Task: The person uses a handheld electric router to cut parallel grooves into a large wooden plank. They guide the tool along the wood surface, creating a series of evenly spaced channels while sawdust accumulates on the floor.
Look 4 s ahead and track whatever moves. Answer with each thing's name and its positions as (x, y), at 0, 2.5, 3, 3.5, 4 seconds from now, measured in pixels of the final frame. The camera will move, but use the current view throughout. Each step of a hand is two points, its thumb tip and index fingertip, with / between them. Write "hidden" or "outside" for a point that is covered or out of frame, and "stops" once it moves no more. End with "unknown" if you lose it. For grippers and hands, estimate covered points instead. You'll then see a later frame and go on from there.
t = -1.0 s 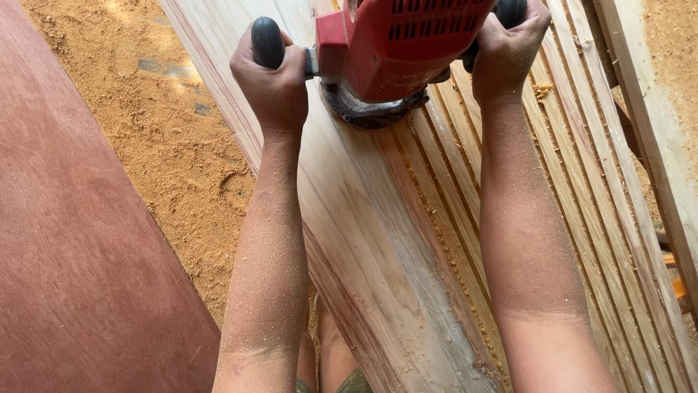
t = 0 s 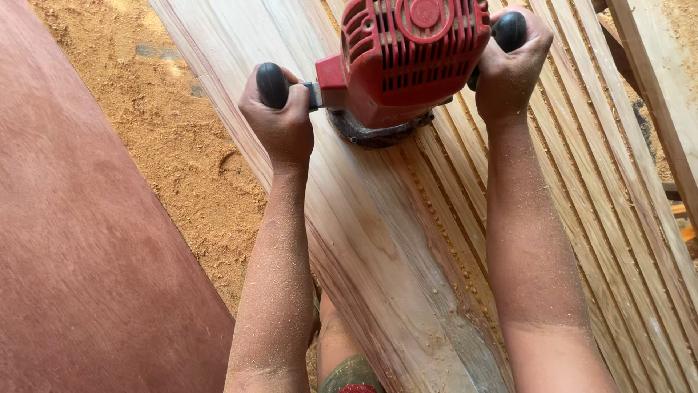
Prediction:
red electric router: (397, 68) (450, 211) (502, 308) (520, 333) (548, 377)
left hand: (293, 86)/(295, 90) (371, 211)/(369, 224) (416, 299)/(416, 309) (447, 356)/(447, 366) outside
right hand: (480, 28)/(486, 35) (553, 163)/(564, 161) unknown

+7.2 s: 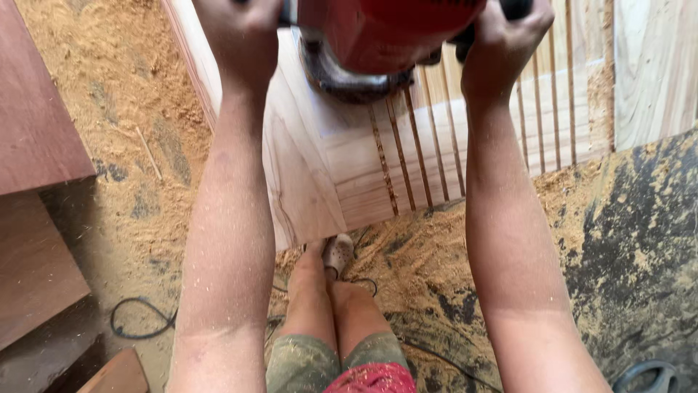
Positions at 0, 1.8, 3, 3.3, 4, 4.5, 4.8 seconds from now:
red electric router: (377, 38) (419, 126) (428, 213) (426, 234) (435, 250) (445, 259) (451, 266)
right hand: outside/(507, 1) (503, 120)/(503, 114) (505, 194)/(509, 201) unknown

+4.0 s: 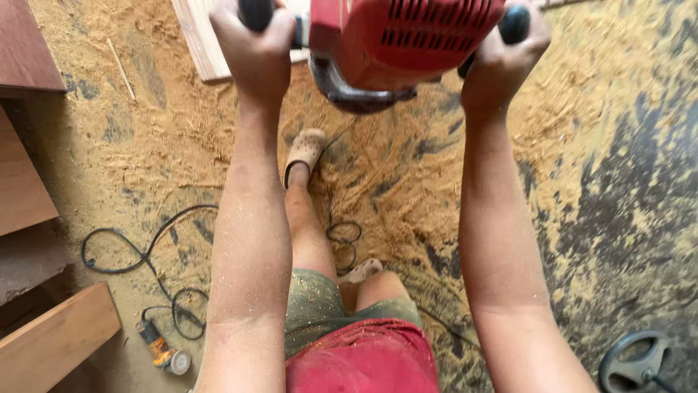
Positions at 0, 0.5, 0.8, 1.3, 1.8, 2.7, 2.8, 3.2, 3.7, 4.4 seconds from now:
red electric router: (389, 46) (398, 40) (401, 29) (407, 85) (388, 78) (373, 51) (375, 48) (371, 30) (372, 24) outside
left hand: (284, 20)/(277, 28) (282, 11)/(284, 9) outside (274, 56)/(270, 39) (271, 54)/(266, 40) (253, 20)/(254, 10) (254, 23)/(256, 13) (253, 11)/(253, 4) outside outside
right hand: (486, 19)/(486, 43) (477, 13)/(480, 25) (476, 15)/(478, 26) (491, 65)/(493, 74) (464, 60)/(466, 61) (452, 32)/(452, 33) (452, 30)/(453, 30) (451, 20)/(454, 21) (452, 7)/(458, 9) outside

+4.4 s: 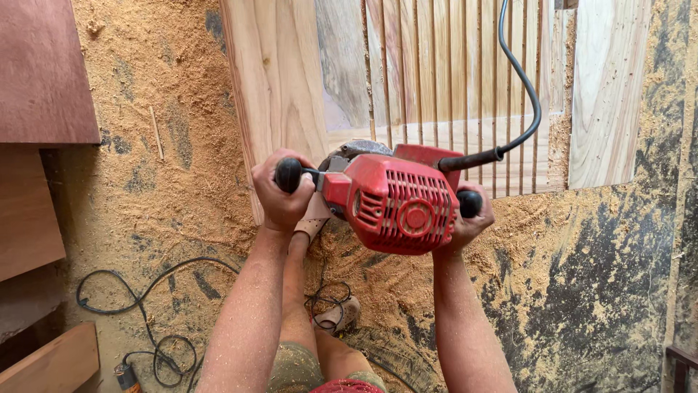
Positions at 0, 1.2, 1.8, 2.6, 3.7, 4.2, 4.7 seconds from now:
red electric router: (390, 199) (383, 124) (376, 117) (375, 66) outside outside outside
left hand: (305, 175)/(306, 167) (295, 111)/(295, 112) (293, 92)/(293, 93) (289, 47)/(289, 49) outside outside outside
right hand: (451, 192)/(454, 192) (448, 142)/(448, 145) (449, 127)/(448, 135) (448, 84)/(445, 89) outside/(443, 2) outside outside

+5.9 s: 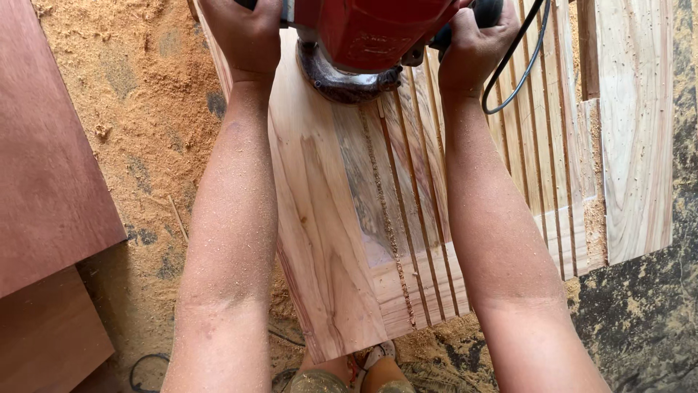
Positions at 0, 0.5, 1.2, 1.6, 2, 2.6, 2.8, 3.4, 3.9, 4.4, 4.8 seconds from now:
red electric router: (366, 38) (348, 28) outside outside outside outside outside outside outside outside outside
right hand: (462, 10)/(462, 16) outside outside outside outside outside outside outside outside outside outside

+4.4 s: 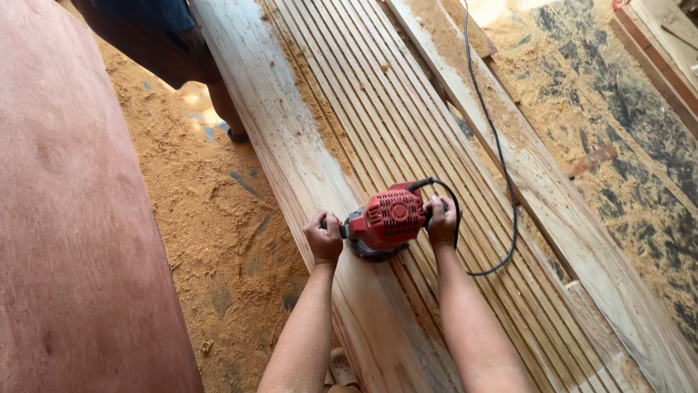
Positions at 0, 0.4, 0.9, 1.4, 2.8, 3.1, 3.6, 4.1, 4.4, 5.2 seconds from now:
red electric router: (387, 222) (387, 215) (379, 207) (373, 195) (356, 161) (354, 158) (347, 143) (339, 127) (334, 117) (317, 86)
left hand: (331, 211)/(336, 220) (330, 205)/(338, 216) (323, 195)/(330, 204) (316, 183)/(320, 191) (298, 146)/(304, 156) (296, 142)/(302, 153) (289, 128)/(295, 137) (281, 112)/(287, 121) (277, 103)/(282, 113) (261, 72)/(267, 82)
right hand: (436, 195)/(431, 201) (433, 194)/(428, 202) (427, 185)/(421, 195) (426, 179)/(421, 186) (404, 144)/(399, 153) (402, 141)/(398, 150) (394, 128)/(391, 136) (385, 113)/(382, 120) (381, 104)/(377, 111) (363, 74)/(360, 83)

